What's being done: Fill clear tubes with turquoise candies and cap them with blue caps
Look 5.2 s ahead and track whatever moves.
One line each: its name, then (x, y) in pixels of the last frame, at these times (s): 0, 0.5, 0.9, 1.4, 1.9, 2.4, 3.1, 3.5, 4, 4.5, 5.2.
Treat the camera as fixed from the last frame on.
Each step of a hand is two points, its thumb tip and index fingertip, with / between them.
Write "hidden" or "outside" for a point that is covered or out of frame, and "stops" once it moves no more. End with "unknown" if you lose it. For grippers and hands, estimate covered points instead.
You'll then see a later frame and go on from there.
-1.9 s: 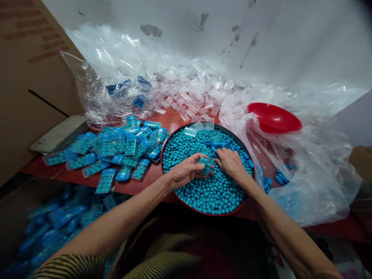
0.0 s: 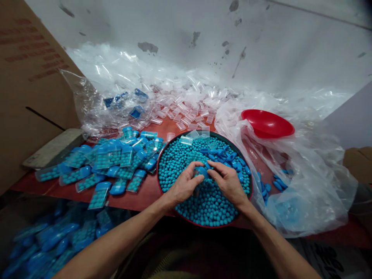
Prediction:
clear tube of turquoise candies: (200, 177) (201, 189) (186, 176) hidden hidden hidden hidden hidden hidden hidden hidden
blue cap: (202, 170) (201, 176) (189, 168) hidden hidden hidden hidden hidden hidden hidden hidden
clear tube of turquoise candies: hidden (196, 159) (196, 159) (196, 159) (202, 169) (195, 175) (200, 173) (201, 175) (201, 177) (199, 180) (201, 181)
blue cap: hidden hidden hidden hidden hidden (211, 154) (201, 166) (203, 167) (206, 169) (204, 172) (203, 173)
left hand: (206, 177)/(205, 168) (207, 178)/(206, 173) (188, 172)/(190, 163) (177, 161)/(179, 151) (203, 169)/(204, 170) (201, 169)/(201, 170) (204, 172)/(203, 165) (205, 173)/(204, 160) (206, 177)/(207, 165) (205, 174)/(204, 170) (206, 180)/(207, 168)
right hand: (209, 173)/(207, 161) (192, 193)/(202, 168) (200, 187)/(203, 164) (206, 170)/(205, 167) (208, 172)/(205, 167) (208, 166)/(206, 165) (207, 169)/(200, 164) (209, 170)/(204, 167) (214, 177)/(207, 169) (213, 183)/(204, 178) (211, 177)/(206, 172)

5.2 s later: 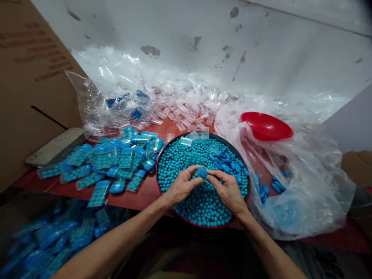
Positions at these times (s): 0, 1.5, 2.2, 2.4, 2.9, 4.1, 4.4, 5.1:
clear tube of turquoise candies: (199, 181) (198, 187) (200, 191) (200, 195) hidden hidden hidden hidden
blue cap: (201, 173) (201, 180) (199, 178) (198, 182) hidden hidden hidden hidden
clear tube of turquoise candies: hidden hidden (193, 158) (193, 158) (194, 160) (195, 176) (191, 177) (195, 176)
blue cap: hidden hidden hidden hidden hidden (216, 162) (220, 167) (198, 169)
left hand: (204, 180)/(205, 168) (205, 184)/(205, 177) (206, 180)/(205, 177) (206, 184)/(204, 181) (141, 146)/(140, 136) (199, 173)/(200, 171) (196, 174)/(196, 172) (198, 175)/(199, 167)
right hand: (209, 177)/(204, 172) (214, 179)/(210, 169) (194, 198)/(200, 172) (192, 202)/(198, 175) (202, 165)/(201, 155) (213, 165)/(213, 161) (219, 170)/(211, 168) (204, 175)/(197, 167)

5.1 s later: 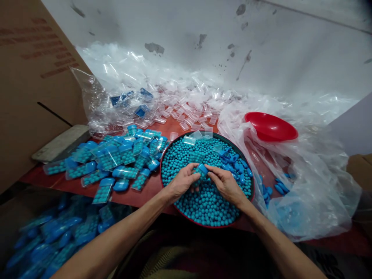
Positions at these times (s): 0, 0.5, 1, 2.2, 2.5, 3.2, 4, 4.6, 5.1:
clear tube of turquoise candies: hidden hidden hidden (197, 157) (199, 160) (198, 173) (204, 176) stops
blue cap: hidden hidden hidden hidden hidden (221, 153) (207, 170) stops
left hand: (202, 175)/(203, 167) (204, 176)/(204, 168) (206, 179)/(206, 165) (148, 146)/(139, 131) (195, 165)/(196, 152) (205, 171)/(203, 173) (208, 175)/(211, 162) (209, 176)/(209, 168) (209, 177)/(211, 167)
right hand: (208, 176)/(201, 167) (209, 180)/(201, 171) (205, 180)/(205, 164) (202, 161)/(200, 154) (204, 165)/(204, 164) (223, 155)/(223, 154) (213, 168)/(202, 163) (214, 170)/(206, 167) (214, 173)/(205, 172)

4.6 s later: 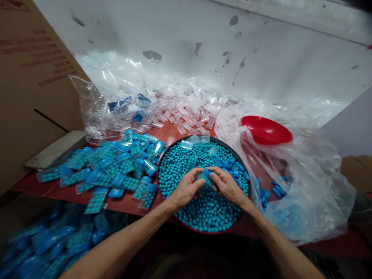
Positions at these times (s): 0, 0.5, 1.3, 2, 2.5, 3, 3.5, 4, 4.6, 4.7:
clear tube of turquoise candies: (203, 181) (203, 182) (204, 180) (205, 179) (205, 187) (202, 189) (194, 179) hidden hidden hidden
blue cap: (206, 174) (205, 176) (207, 174) (209, 174) (204, 174) (201, 174) (197, 172) hidden hidden hidden
pile of blue-capped candy tubes: (109, 164) (109, 164) (109, 164) (109, 164) (109, 164) (109, 164) (109, 164) (109, 164) (105, 164) (101, 164)
left hand: (207, 180)/(207, 172) (206, 181)/(208, 171) (208, 179)/(210, 169) (210, 179)/(210, 168) (210, 178)/(210, 170) (210, 178)/(209, 172) (199, 175)/(199, 165) (151, 182)/(156, 167) (144, 171)/(147, 158) (148, 169)/(150, 157)
right hand: (211, 174)/(204, 171) (211, 177)/(203, 176) (212, 175)/(204, 175) (215, 171)/(210, 167) (199, 193)/(205, 166) (195, 194)/(204, 167) (201, 197)/(210, 163) (210, 193)/(210, 172) (191, 167)/(190, 155) (191, 166)/(190, 155)

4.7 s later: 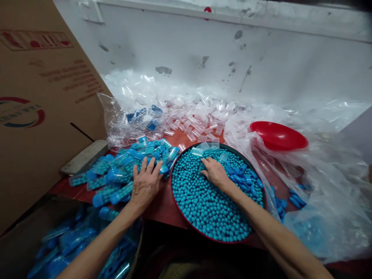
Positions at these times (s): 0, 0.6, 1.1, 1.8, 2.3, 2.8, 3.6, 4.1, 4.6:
clear tube of turquoise candies: (199, 166) (211, 182) (213, 185) (215, 185) (212, 185) (210, 186) (214, 187) (216, 196) hidden
blue cap: hidden hidden (228, 164) (219, 180) (215, 179) (210, 180) (214, 178) (215, 182) (152, 149)
left hand: (163, 174)/(165, 163) (215, 180)/(215, 176) (216, 183)/(214, 179) (218, 185)/(217, 178) (217, 184)/(215, 172) (213, 183)/(214, 175) (218, 183)/(217, 172) (222, 188)/(221, 183) (156, 152)/(155, 144)
right hand: (203, 172)/(201, 161) (216, 179)/(214, 180) (228, 169)/(230, 167) (224, 182)/(217, 174) (221, 183)/(215, 179) (218, 185)/(210, 183) (213, 203)/(214, 174) (208, 202)/(216, 178) (223, 164)/(224, 153)

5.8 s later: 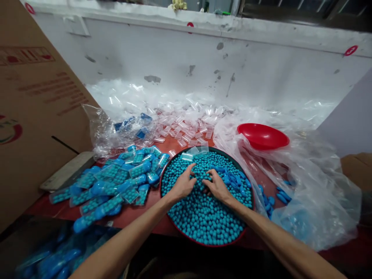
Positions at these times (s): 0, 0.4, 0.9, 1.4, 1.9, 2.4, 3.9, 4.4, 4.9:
clear tube of turquoise candies: (199, 178) (205, 186) (202, 186) (200, 191) (192, 184) (196, 186) (202, 189) (202, 192) (205, 193)
blue cap: hidden hidden hidden (219, 169) (213, 183) (208, 180) (205, 183) (204, 185) (205, 182)
left hand: (196, 179)/(197, 165) (206, 180)/(206, 181) (205, 184)/(205, 184) (204, 191)/(203, 188) (194, 178)/(193, 177) (199, 183)/(196, 181) (204, 189)/(204, 182) (206, 190)/(206, 177) (207, 185)/(206, 178)
right hand: (202, 179)/(204, 174) (204, 183)/(203, 178) (207, 191)/(202, 181) (219, 181)/(218, 176) (220, 178)/(209, 175) (209, 185)/(210, 183) (208, 188)/(202, 180) (210, 186)/(202, 180) (202, 201)/(208, 177)

